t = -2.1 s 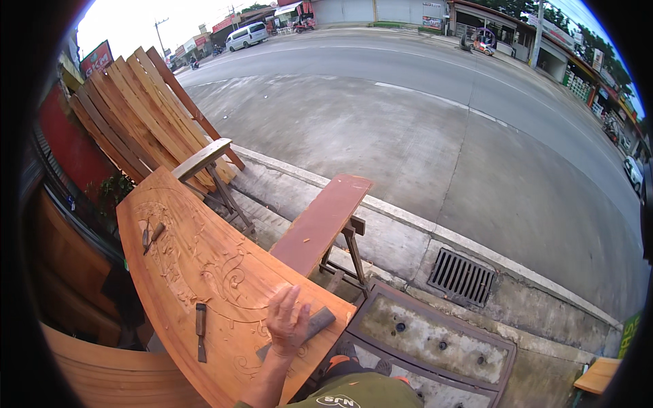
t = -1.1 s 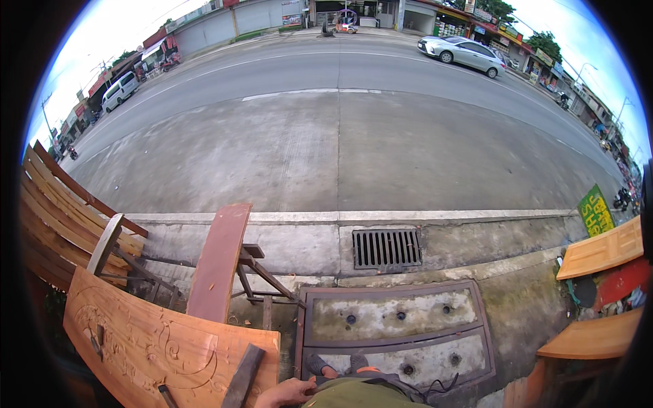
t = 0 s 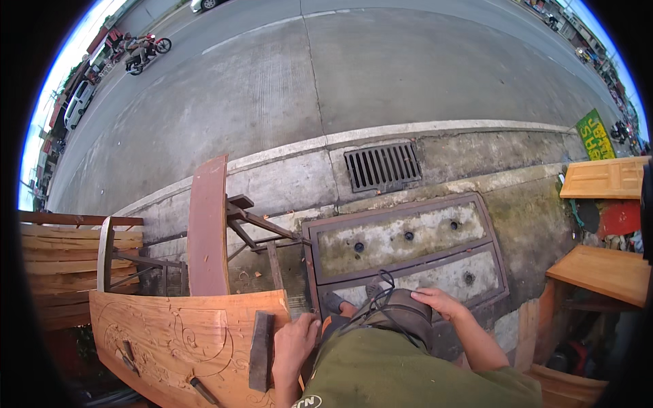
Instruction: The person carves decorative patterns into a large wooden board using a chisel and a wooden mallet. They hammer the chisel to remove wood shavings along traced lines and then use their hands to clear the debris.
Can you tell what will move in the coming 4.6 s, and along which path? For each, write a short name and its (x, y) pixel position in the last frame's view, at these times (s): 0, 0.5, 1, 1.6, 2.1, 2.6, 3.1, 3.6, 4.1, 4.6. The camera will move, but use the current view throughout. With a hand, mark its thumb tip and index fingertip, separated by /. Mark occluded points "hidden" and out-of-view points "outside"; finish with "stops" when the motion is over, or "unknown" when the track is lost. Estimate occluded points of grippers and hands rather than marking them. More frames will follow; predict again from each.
left hand: (319, 325)/(313, 320) (398, 291)/(394, 281) (402, 341)/(406, 325) (408, 342)/(405, 330) (409, 345)/(407, 333) (411, 343)/(411, 331) (410, 323)/(417, 309) (417, 299)/(418, 319) (408, 292)/(410, 313) (419, 312)/(416, 309)
right hand: (413, 295)/(408, 297) (414, 311)/(417, 308) (431, 324)/(426, 319) (427, 310)/(428, 310) (422, 315)/(422, 309) (414, 318)/(413, 307) (427, 340)/(427, 332) (429, 343)/(434, 335) (426, 315)/(424, 317) (419, 317)/(418, 314)

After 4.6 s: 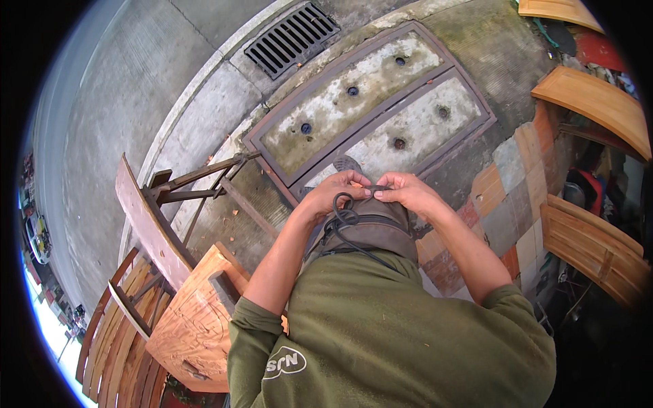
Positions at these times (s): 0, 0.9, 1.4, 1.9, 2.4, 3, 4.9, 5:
left hand: (369, 192)/(367, 186) (375, 207)/(373, 197) (384, 222)/(379, 185) (375, 214)/(377, 180) (380, 209)/(377, 183) (365, 177)/(375, 199) (371, 210)/(382, 200) (370, 211)/(382, 199)
right hand: (375, 196)/(374, 191) (377, 206)/(373, 197) (388, 222)/(373, 204) (376, 220)/(366, 205) (388, 211)/(373, 194) (395, 197)/(389, 198) (402, 209)/(399, 205) (401, 209)/(399, 205)

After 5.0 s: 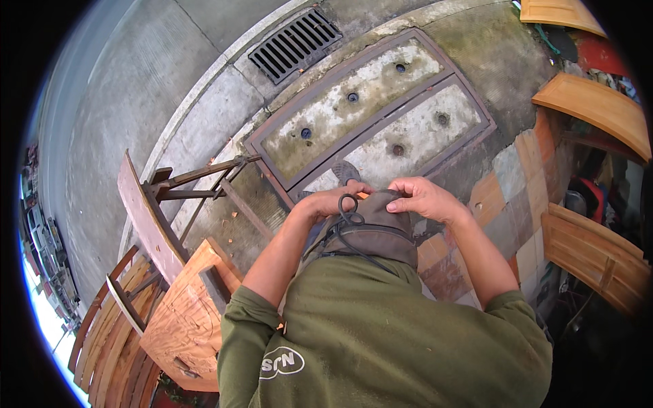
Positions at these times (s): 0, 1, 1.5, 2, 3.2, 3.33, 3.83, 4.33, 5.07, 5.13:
left hand: (359, 211)/(373, 200) (386, 243)/(396, 240) (372, 255)/(390, 246) (380, 239)/(383, 230) (390, 221)/(391, 206) (390, 220)/(388, 205) (380, 226)/(378, 203) (378, 225)/(382, 200) (368, 201)/(369, 196) (365, 198)/(368, 196)
right hand: (388, 209)/(387, 205) (418, 262)/(418, 258) (404, 263)/(410, 252) (405, 230)/(409, 228) (402, 221)/(399, 211) (399, 221)/(397, 209) (392, 228)/(384, 218) (387, 227)/(379, 215) (405, 199)/(391, 188) (402, 206)/(388, 197)

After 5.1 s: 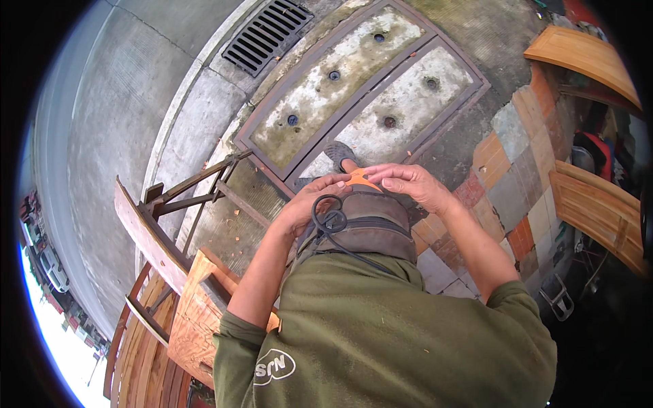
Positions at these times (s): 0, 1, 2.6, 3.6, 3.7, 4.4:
left hand: (344, 185)/(350, 180) (344, 180)/(351, 173) (309, 221)/(317, 214) (290, 218)/(284, 200) (285, 224)/(280, 206) (207, 343)/(194, 325)
right hand: (384, 188)/(369, 179) (377, 191)/(364, 173) (334, 188)/(335, 204) (413, 199)/(409, 210) (407, 193)/(405, 207) (258, 201)/(248, 173)

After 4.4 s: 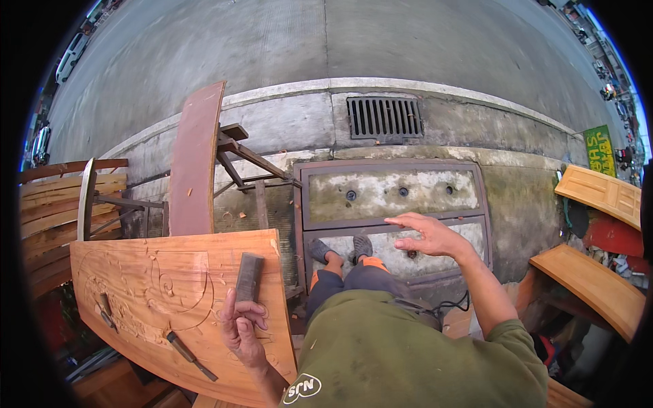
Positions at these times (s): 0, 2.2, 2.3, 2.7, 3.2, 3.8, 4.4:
dark wooden block mallet: (247, 288) (255, 162) (255, 158) (243, 125) (218, 132) (210, 152) (208, 161)
wide flat chisel with dark handle: (190, 355) (190, 255) (200, 241) (199, 222) (200, 220) (194, 228) (192, 231)
left hand: (242, 321)/(229, 290) (203, 233)/(180, 234) (220, 208)/(196, 209) (212, 188)/(196, 195) (209, 189)/(192, 192) (201, 195)/(184, 201) (196, 198)/(181, 204)
right hand: (396, 247)/(388, 221) (272, 204)/(271, 188) (272, 197)/(271, 182) (259, 159)/(260, 148) (233, 166)/(231, 151) (234, 176)/(224, 158) (230, 180)/(219, 163)

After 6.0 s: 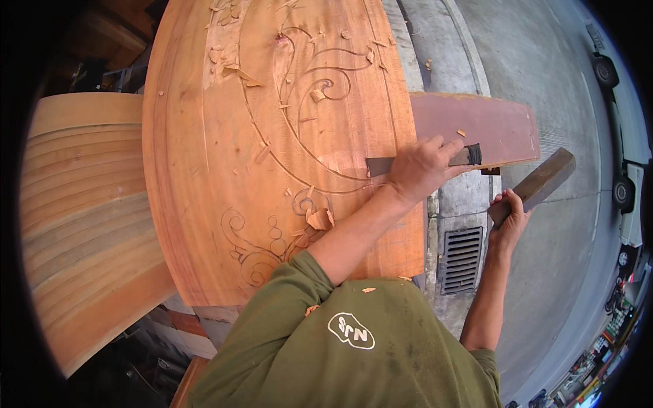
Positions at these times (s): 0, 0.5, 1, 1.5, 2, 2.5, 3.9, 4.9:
dark wooden block mallet: (534, 187) (549, 184) (495, 178) (504, 184) (522, 191) (478, 178) (474, 187) (510, 181)
wide flat chisel with dark handle: (423, 161) (430, 169) (427, 167) (421, 165) (419, 164) (414, 165) (409, 168) (400, 161)
left hand: (466, 172)/(460, 144) (470, 184)/(467, 155) (465, 180)/(463, 152) (461, 179)/(458, 151) (460, 178)/(457, 150) (456, 179)/(452, 150) (449, 186)/(446, 155) (445, 176)/(439, 148)
right hand: (506, 192)/(515, 187) (514, 195)/(524, 189) (480, 208)/(499, 188) (480, 212)/(501, 191) (489, 202)/(502, 194) (459, 218)/(481, 190) (452, 219)/(470, 200) (479, 198)/(493, 190)

